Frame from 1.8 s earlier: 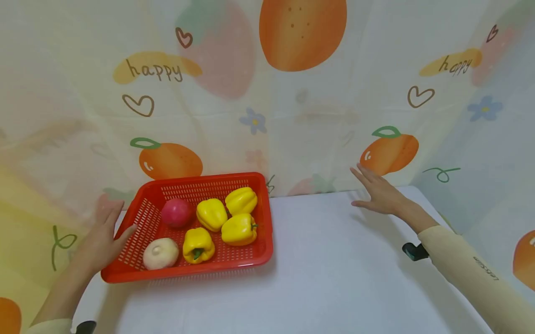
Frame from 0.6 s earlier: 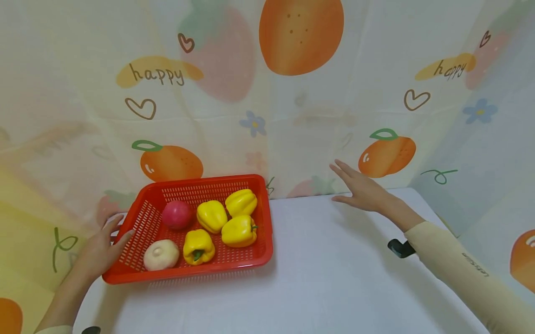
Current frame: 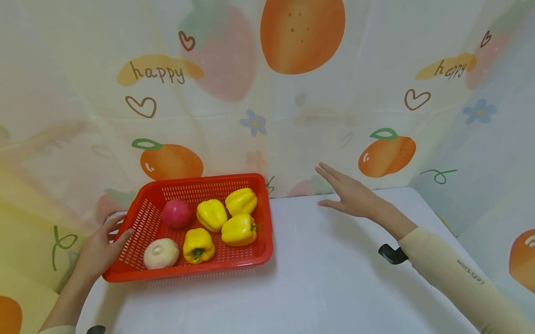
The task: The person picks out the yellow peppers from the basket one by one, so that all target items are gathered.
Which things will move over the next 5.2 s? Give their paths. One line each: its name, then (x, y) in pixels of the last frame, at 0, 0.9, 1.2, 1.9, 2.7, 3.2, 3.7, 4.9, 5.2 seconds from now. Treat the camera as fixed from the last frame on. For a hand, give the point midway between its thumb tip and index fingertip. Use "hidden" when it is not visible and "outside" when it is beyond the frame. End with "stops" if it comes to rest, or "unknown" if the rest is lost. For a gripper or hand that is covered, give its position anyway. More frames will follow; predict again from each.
right hand: (312, 186) (287, 191) (275, 194) (253, 203) (238, 210) (234, 215) (232, 222) (238, 230) (234, 227)

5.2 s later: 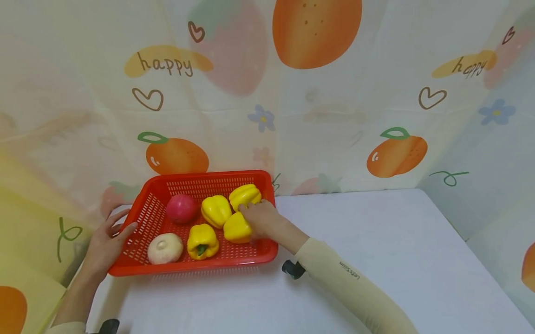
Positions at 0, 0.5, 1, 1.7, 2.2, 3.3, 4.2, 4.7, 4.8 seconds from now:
yellow bell pepper: (238, 227) (238, 224) (240, 223) (240, 223) (239, 221) (241, 205) (249, 191) (264, 185) (269, 184)
right hand: (239, 225) (232, 223) (232, 221) (233, 221) (231, 219) (234, 203) (243, 190) (257, 184) (262, 183)

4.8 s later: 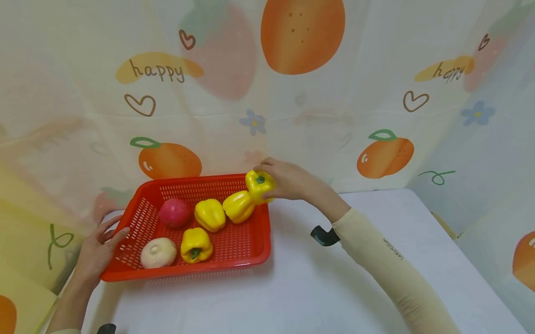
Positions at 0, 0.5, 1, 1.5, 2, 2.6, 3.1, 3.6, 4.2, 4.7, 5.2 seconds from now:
yellow bell pepper: (261, 186) (278, 181) (284, 182) (285, 191) (285, 198) (287, 201) stops
right hand: (254, 185) (270, 179) (276, 181) (278, 190) (277, 196) (279, 201) (280, 201) (280, 200) (280, 193) (277, 187) (274, 187)

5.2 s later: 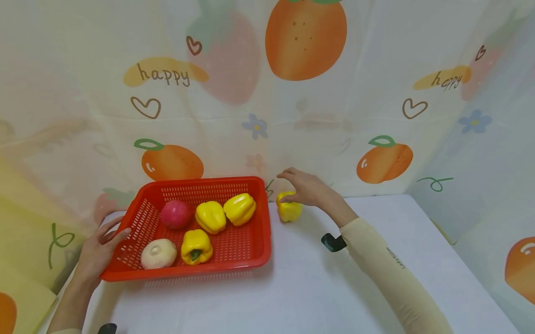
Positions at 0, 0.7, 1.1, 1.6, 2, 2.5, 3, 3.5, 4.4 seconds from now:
right hand: (275, 190) (259, 192) (249, 195) (237, 201) (226, 207) (223, 208) stops

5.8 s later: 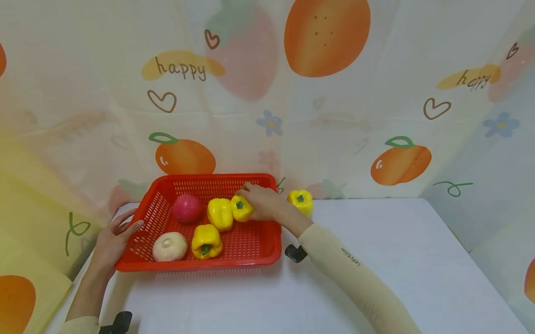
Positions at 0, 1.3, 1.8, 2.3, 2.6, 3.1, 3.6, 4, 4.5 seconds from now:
yellow bell pepper: (242, 208) (246, 206) (250, 198) (255, 196) (258, 193) (275, 187) (293, 187) (301, 187) (318, 184)
right hand: (235, 208) (239, 204) (244, 195) (248, 192) (251, 190) (268, 184) (286, 185) (295, 185) (312, 181)

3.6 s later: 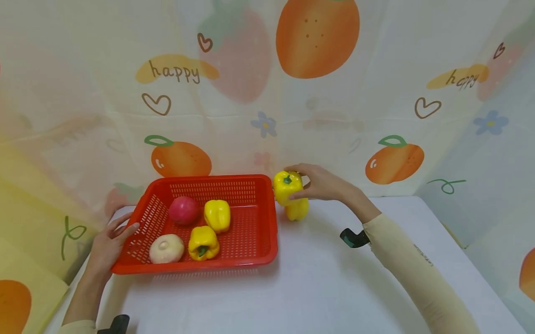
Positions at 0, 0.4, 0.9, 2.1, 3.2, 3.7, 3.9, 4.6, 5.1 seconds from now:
yellow bell pepper: (288, 187) (296, 187) (313, 183) (324, 192) (324, 204) stops
right hand: (282, 186) (290, 185) (307, 181) (319, 190) (319, 200) (321, 200) (321, 200) (323, 195) (324, 192)

